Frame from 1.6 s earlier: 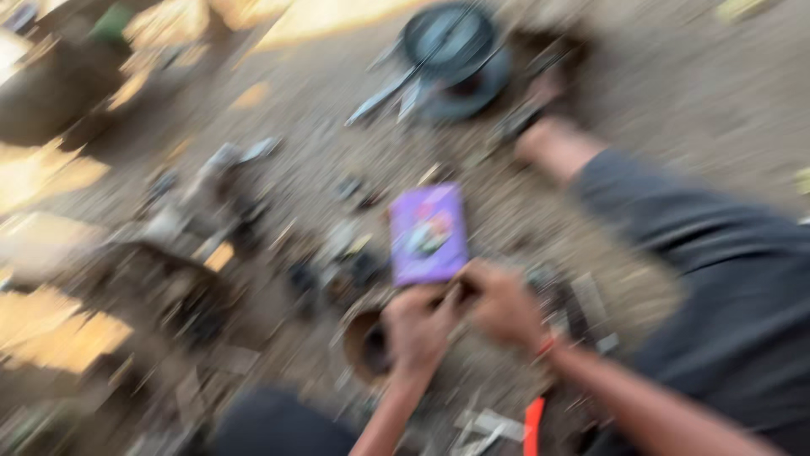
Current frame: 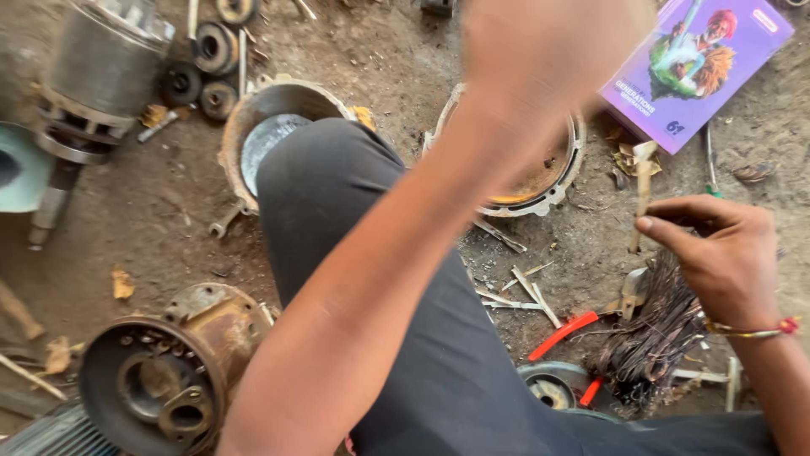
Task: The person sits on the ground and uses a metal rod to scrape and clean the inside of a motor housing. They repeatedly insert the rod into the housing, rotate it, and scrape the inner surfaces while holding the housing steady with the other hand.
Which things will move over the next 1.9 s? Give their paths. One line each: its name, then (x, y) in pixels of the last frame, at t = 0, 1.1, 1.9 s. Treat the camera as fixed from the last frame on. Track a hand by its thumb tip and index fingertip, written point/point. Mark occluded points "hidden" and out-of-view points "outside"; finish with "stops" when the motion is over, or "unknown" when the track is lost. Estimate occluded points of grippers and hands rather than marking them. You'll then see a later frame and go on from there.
small beige insulation strip: (643, 190) (732, 258) (589, 164)
right hand: (641, 221)/(645, 207) (751, 250)/(736, 236) (595, 164)/(595, 153)

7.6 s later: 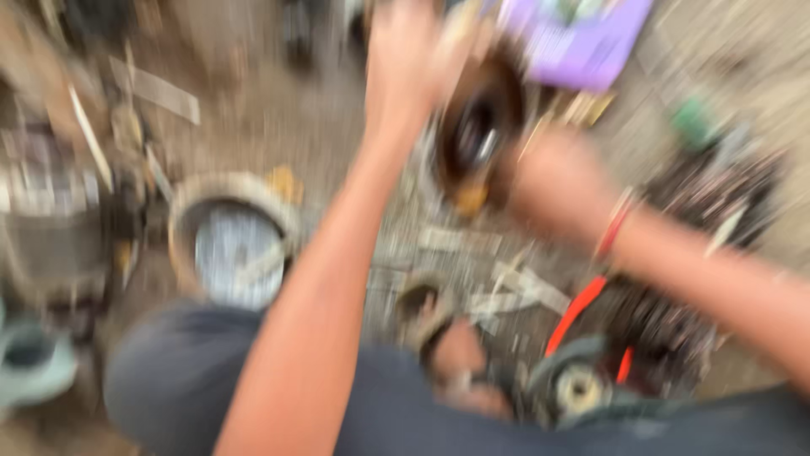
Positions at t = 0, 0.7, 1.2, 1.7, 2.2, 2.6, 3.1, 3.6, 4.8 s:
rusty round motor end housing: (478, 129) (479, 101) (478, 104) (516, 177) (527, 185) (520, 183) (525, 201) (523, 187) (504, 161)
thin metal rod: hidden hidden hidden hidden hidden hidden hidden outside (547, 156)
left hand: (476, 42)/(432, 7) (466, 67)/(430, 59) (466, 73)/(428, 70) (519, 79)/(466, 87) (555, 98)/(478, 85) (549, 103)/(478, 97) (556, 104)/(484, 94) (559, 90)/(492, 77) (519, 77)/(471, 81)
right hand: (519, 209)/(518, 199) outside (788, 185)/outside outside (760, 215)/(759, 172) outside (761, 219)/(756, 202) (802, 97)/(803, 91) (562, 160)/(559, 151)

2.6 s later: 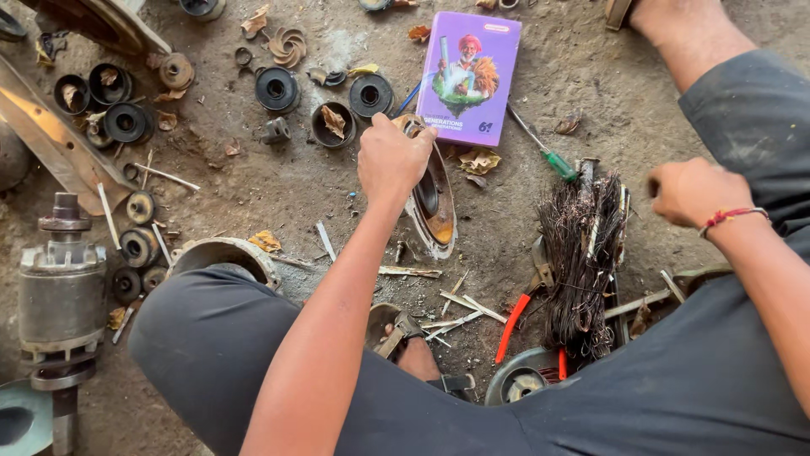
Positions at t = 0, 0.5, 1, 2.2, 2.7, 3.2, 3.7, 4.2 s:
rusty round motor end housing: (428, 190) (433, 202) (429, 191) (417, 177) (412, 184) (420, 184) stops
thin metal rod: hidden hidden (625, 110) (453, 176) (436, 171) (426, 179) (425, 191) (431, 203)
left hand: (434, 131)/(390, 133) (437, 130)/(393, 130) (436, 120)/(396, 119) (414, 117)/(387, 126) (396, 126)/(384, 119) (412, 123)/(399, 126) stops
right hand: (666, 201)/(657, 189) (638, 220)/(635, 210) (614, 123)/(617, 121) (462, 177)/(461, 172) (448, 181)/(429, 171) (444, 184)/(427, 178) (452, 195)/(427, 186) (461, 206)/(427, 196)

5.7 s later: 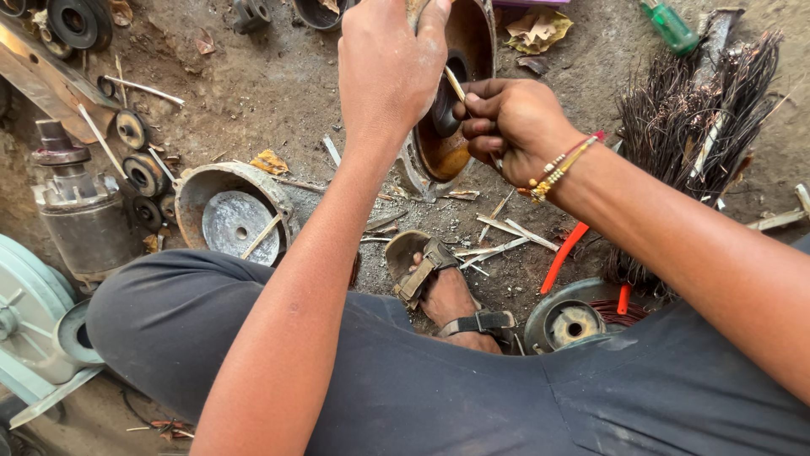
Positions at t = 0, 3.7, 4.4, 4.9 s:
thin metal rod: (466, 101) (463, 90) (462, 80) (465, 88)
left hand: outside outside/(400, 2) (428, 30)/(417, 39) (409, 15)/(389, 14)
right hand: (473, 98)/(459, 92) (482, 104)/(444, 76) (478, 99)/(444, 61) (477, 97)/(459, 95)

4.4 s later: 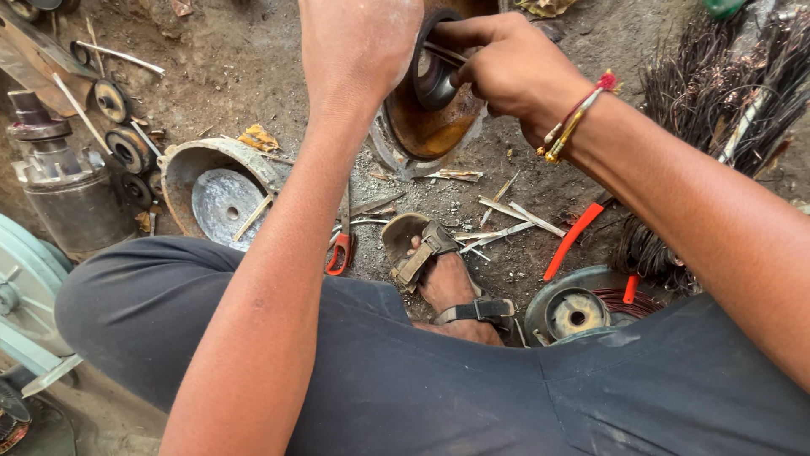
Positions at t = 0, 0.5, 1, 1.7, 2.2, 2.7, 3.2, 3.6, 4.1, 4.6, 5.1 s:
rusty round motor end housing: (430, 70) (428, 68) (424, 74) (432, 70) (438, 60) (430, 74) (422, 84) (434, 80) (448, 35) outside (442, 81)
thin metal rod: (448, 56) (451, 65) (445, 38) (454, 84) (470, 78) outside hidden hidden hidden hidden hidden
left hand: outside/(395, 6) outside outside/(385, 9) outside outside outside outside outside outside outside outside
right hand: (466, 78)/(429, 32) (464, 77)/(445, 73) (461, 68)/(438, 48) (481, 103)/(434, 63) (473, 84)/(450, 53) (680, 25)/outside unknown

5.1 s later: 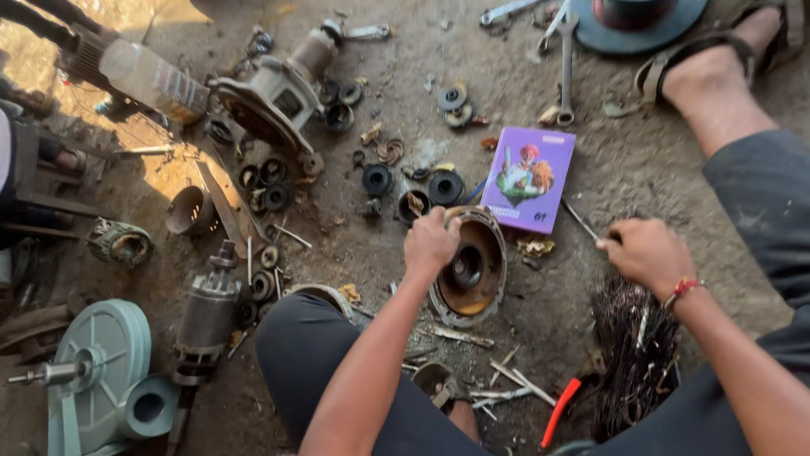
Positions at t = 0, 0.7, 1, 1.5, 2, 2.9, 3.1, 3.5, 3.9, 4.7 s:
rusty round motor end housing: (468, 266) (453, 270) (452, 274) (459, 270) (470, 268) (475, 262) stops
green-handled screwdriver: (587, 228) (587, 228) (597, 241) (595, 241) (513, 295) (474, 319) (469, 325) (461, 317) (462, 323) (461, 316)
left hand: (458, 219)/(444, 219) (430, 222)/(422, 220) (425, 225)/(417, 226) (431, 220)/(429, 221) (456, 221)/(446, 210) (467, 218)/(458, 205) (474, 216)/(461, 199) (480, 218)/(467, 199) (475, 218)/(463, 204) (480, 214)/(466, 197)
right hand: (598, 243)/(610, 240) (601, 255)/(611, 245) (603, 262)/(622, 248) (614, 243)/(626, 239) (528, 304)/(510, 282) (509, 340)/(476, 316) (511, 347)/(469, 324) (501, 340)/(467, 311) (505, 347)/(468, 321) (502, 346)/(473, 317)

